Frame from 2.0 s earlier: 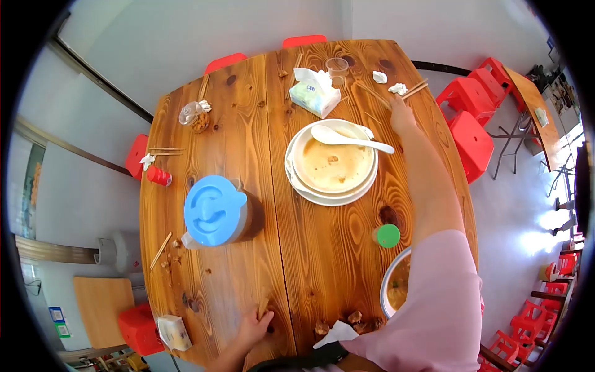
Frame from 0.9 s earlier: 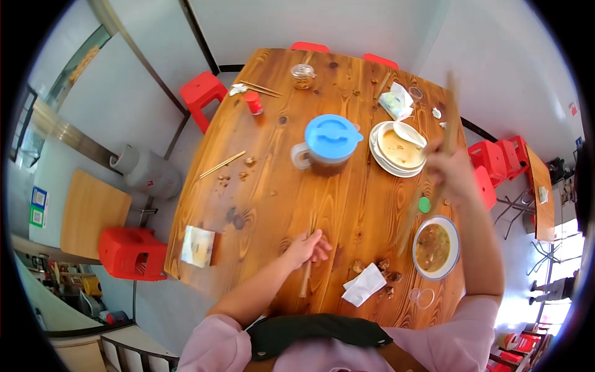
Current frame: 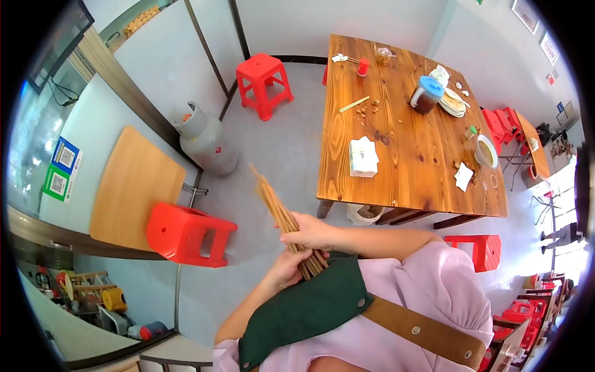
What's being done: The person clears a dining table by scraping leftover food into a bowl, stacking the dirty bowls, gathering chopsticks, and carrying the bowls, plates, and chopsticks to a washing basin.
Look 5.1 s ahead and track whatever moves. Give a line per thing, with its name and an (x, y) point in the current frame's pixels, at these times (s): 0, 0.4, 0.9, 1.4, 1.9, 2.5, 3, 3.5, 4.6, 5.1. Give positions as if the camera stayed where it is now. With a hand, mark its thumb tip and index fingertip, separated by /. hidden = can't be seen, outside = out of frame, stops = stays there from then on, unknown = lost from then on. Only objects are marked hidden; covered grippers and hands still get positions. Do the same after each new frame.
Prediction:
bundle of wooden chopsticks: (289, 225) (228, 148) (281, 77) (314, 48) (365, 59) (359, 58) (356, 61) (351, 60) (341, 42) (295, 74)
pair of wooden chopsticks: (426, 66) (426, 66) (426, 66) (426, 66) (426, 66) (426, 66) (426, 66) (426, 66) (423, 57) (369, 39)
left hand: (305, 245)/(314, 238) (217, 150)/(227, 149) (200, 165)/(198, 167) (280, 43)/(281, 42) (346, 46)/(348, 46) (374, 45)/(374, 45) (375, 46)/(380, 46) (378, 48)/(379, 48) (422, 65)/(423, 66) (392, 34)/(393, 39)
right hand: (281, 237)/(279, 228) (224, 163)/(229, 167) (270, 83)/(273, 85) (304, 48)/(307, 51) (352, 58)/(354, 60) (350, 57)/(355, 59) (346, 57)/(352, 59) (342, 53)/(343, 56) (340, 40)/(339, 41) (302, 70)/(300, 73)

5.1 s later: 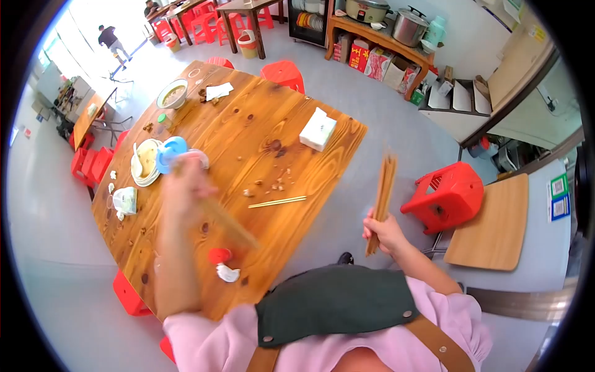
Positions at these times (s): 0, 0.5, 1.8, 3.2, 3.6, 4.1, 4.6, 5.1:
blue-rimmed white soup bowl: (173, 94) (173, 94) (173, 94) (168, 89) (188, 88) (256, 74) (322, 54) (394, 58)
stack of dirty white plates: (146, 163) (146, 163) (146, 163) (146, 163) (146, 163) (148, 163) (149, 136) (176, 82)
white serving spoon: (137, 161) (137, 161) (137, 161) (137, 161) (137, 161) (135, 163) (133, 137) (157, 86)
bundle of wooden chopsticks: (381, 205) (401, 135) (292, 82) (187, 92) (218, 81) (283, 60) (332, 46) (394, 53)
left hand: (197, 159)/(202, 158) (397, 118)/(400, 125) (285, 79)/(289, 79) (182, 91)/(183, 93) (210, 83)/(210, 91) (277, 62)/(279, 75) (331, 46)/(334, 59) (394, 54)/(394, 60)
right hand: (364, 221)/(369, 217) (400, 147)/(397, 143) (322, 40)/(321, 42) (151, 83)/(154, 88) (163, 136)/(166, 139) (158, 150)/(158, 155) (159, 122)/(158, 127) (194, 68)/(186, 74)

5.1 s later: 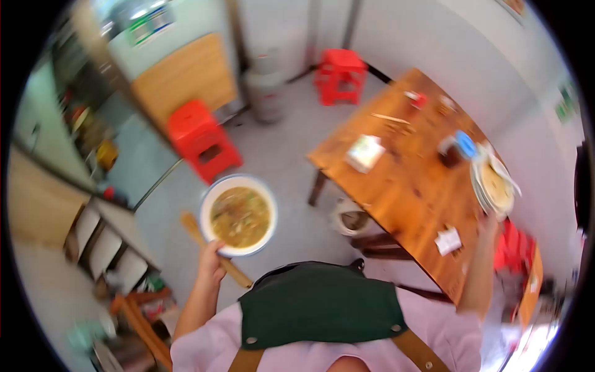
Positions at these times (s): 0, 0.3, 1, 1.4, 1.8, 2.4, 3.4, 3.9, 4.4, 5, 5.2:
blue-rimmed white soup bowl: (239, 215) (139, 230) (85, 221) (70, 182) (72, 142) (72, 114) (78, 95) (77, 93) (75, 98) (72, 118) (73, 123)
stack of dirty white plates: (492, 187) (405, 149) (120, 141) (91, 139) (87, 113) (86, 94) (84, 78) (85, 76) (83, 79) (78, 90) (78, 94)
white serving spoon: (501, 172) (416, 128) (114, 130) (87, 131) (85, 106) (86, 89) (83, 74) (85, 72) (83, 77) (78, 89) (78, 92)
bundle of wooden chopsticks: (216, 251) (153, 262) (99, 254) (80, 210) (76, 165) (73, 131) (77, 107) (77, 105) (77, 107) (76, 124) (77, 129)
left hand: (221, 243)/(224, 236) (154, 253)/(157, 250) (98, 247)/(100, 245) (80, 204)/(82, 203) (77, 161)/(79, 161) (74, 128)/(75, 128) (77, 105)/(78, 105) (77, 102)/(79, 102) (77, 105)/(78, 106) (76, 123)/(76, 124) (76, 129)/(77, 130)
right hand: (487, 206)/(490, 199) (414, 188)/(413, 176) (131, 143)/(131, 142) (98, 138)/(98, 138) (91, 113)/(92, 114) (89, 93)/(89, 94) (87, 76)/(87, 77) (87, 73)/(87, 74) (85, 75)/(85, 76) (80, 84)/(80, 85) (79, 87)/(79, 89)

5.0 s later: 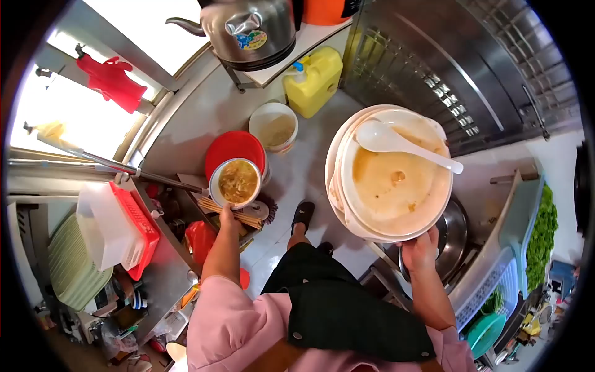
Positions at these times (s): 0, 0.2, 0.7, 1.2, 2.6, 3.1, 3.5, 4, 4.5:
blue-rimmed white soup bowl: (235, 183) (232, 181) (228, 180) (226, 163) (407, 172) (405, 159) (401, 163) (402, 168) (404, 170)
stack of dirty white plates: (389, 174) (375, 156) (374, 150) (393, 146) (447, 218) (435, 228) (430, 225) (424, 223) (424, 223)
white serving spoon: (403, 145) (389, 132) (388, 130) (409, 130) (458, 217) (445, 230) (440, 225) (435, 223) (433, 227)
bundle of wooden chopsticks: (229, 212) (227, 203) (226, 193) (219, 148) (407, 160) (403, 153) (398, 156) (399, 161) (403, 163)
left hand: (233, 204)/(234, 201) (228, 193)/(228, 194) (228, 184)/(225, 189) (219, 160)/(212, 157) (412, 164)/(410, 163) (406, 157)/(404, 157) (401, 160)/(398, 158) (400, 164)/(399, 162) (405, 167)/(403, 164)
right hand: (419, 224)/(414, 216) (403, 193)/(400, 180) (398, 176)/(400, 165) (414, 172)/(415, 162) (442, 233)/(441, 231) (426, 236)/(426, 237) (422, 232)/(422, 233) (417, 230)/(416, 229) (429, 231)/(432, 233)

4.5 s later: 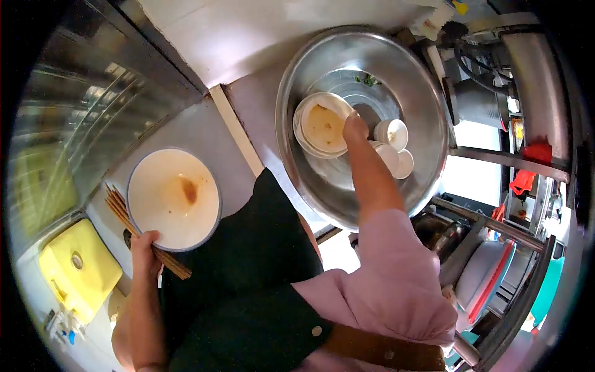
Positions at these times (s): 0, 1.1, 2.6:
blue-rimmed white soup bowl: (174, 200) (321, 132) (370, 91)
white serving spoon: (344, 109) hidden (348, 178)
bundle of wooden chopsticks: (147, 233) (257, 158) (394, 192)
left hand: (155, 234)/(154, 220) (282, 163)/(274, 157) (153, 272)/(149, 250)
right hand: (346, 125)/(353, 117) (343, 178)/(335, 172) (384, 192)/(388, 195)

